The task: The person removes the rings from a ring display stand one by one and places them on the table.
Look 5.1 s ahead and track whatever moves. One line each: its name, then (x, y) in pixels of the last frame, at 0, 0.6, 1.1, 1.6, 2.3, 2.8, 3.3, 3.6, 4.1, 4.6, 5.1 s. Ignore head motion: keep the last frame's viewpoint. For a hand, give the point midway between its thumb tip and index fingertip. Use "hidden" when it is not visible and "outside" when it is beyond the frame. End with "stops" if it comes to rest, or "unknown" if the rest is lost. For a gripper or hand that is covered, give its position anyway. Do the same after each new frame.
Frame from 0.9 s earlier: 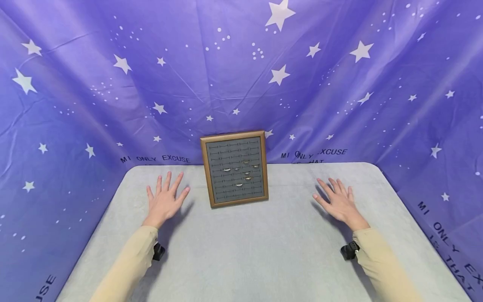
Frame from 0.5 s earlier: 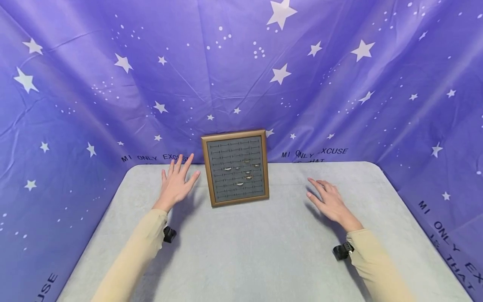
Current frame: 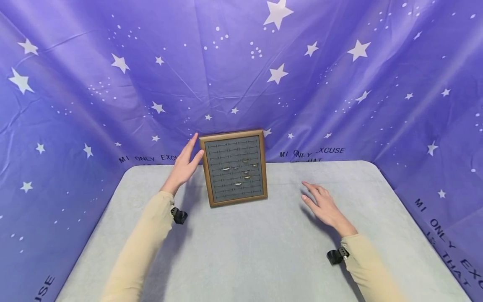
thin metal ring: (244, 161) (244, 161) (244, 161) (244, 161) (244, 161) (244, 161) (246, 162) (246, 162) (247, 163) (254, 165) (266, 172)
right hand: (307, 190) (305, 193) (300, 195) (284, 189) (263, 170) (251, 162) (248, 163) (248, 163) (251, 165) (258, 165) (270, 174)

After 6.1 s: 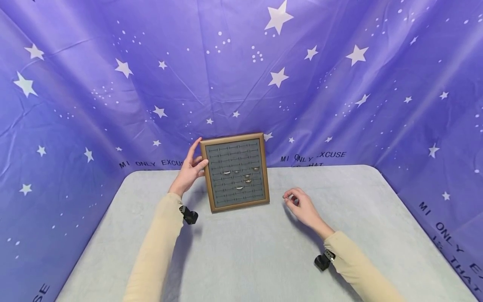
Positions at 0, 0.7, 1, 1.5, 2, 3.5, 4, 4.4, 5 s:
thin metal ring: (285, 199) (285, 207) (285, 209) (286, 210) (287, 210) hidden hidden hidden hidden
right hand: (289, 201) (290, 209) (290, 211) (291, 212) (291, 205) (267, 191) (253, 181) (243, 176) (231, 173)

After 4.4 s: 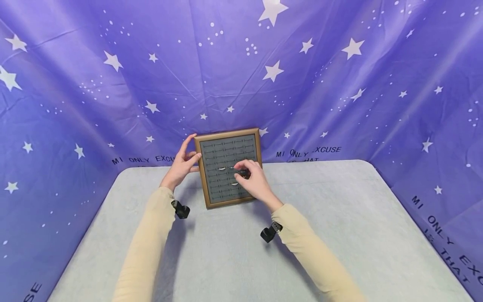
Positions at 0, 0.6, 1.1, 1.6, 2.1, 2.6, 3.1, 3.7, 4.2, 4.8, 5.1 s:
wide silver ring: (222, 169) (222, 169) (221, 169) (222, 170) (222, 171) (222, 171) (234, 177) (248, 181) (262, 183) (275, 187) (279, 192)
right hand: (238, 172) (226, 169) (224, 172) (225, 173) (226, 173) (225, 172) (238, 179) (252, 184) (266, 185) (280, 190) (284, 195)

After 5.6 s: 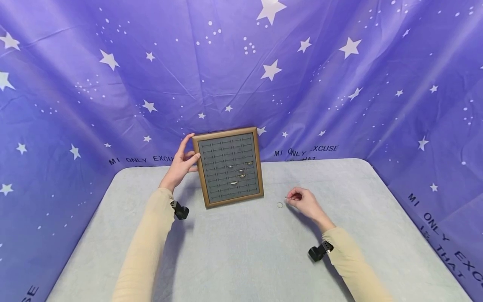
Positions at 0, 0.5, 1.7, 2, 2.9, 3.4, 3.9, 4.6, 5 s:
right hand: (292, 201) (299, 206) (299, 199) (291, 194) (262, 190) (250, 186) (242, 177) (235, 169) (233, 169)

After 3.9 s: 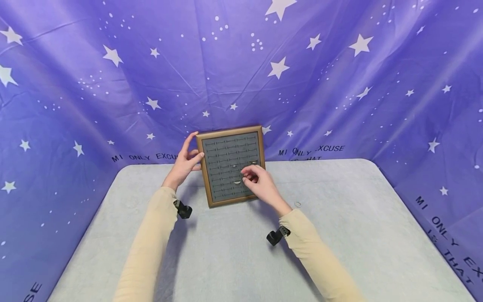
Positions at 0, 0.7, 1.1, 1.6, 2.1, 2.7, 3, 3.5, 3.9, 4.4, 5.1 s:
thin silver ring: (234, 165) (234, 165) (234, 167) (235, 168) (237, 173) (245, 179) (252, 181) (262, 184) (270, 186) (282, 186) (295, 189)
right hand: (246, 177) (239, 169) (237, 169) (238, 171) (241, 176) (249, 180) (257, 183) (267, 187) (274, 188) (286, 187) (300, 192)

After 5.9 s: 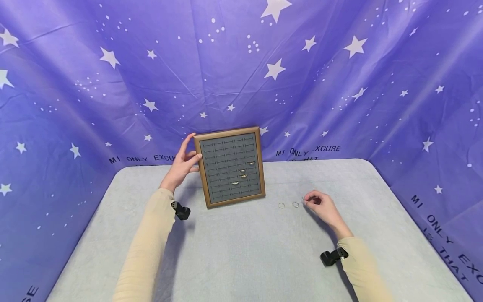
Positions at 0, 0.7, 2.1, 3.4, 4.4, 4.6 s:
right hand: (309, 202) (314, 205) (313, 206) (287, 193) (269, 166) (264, 163)

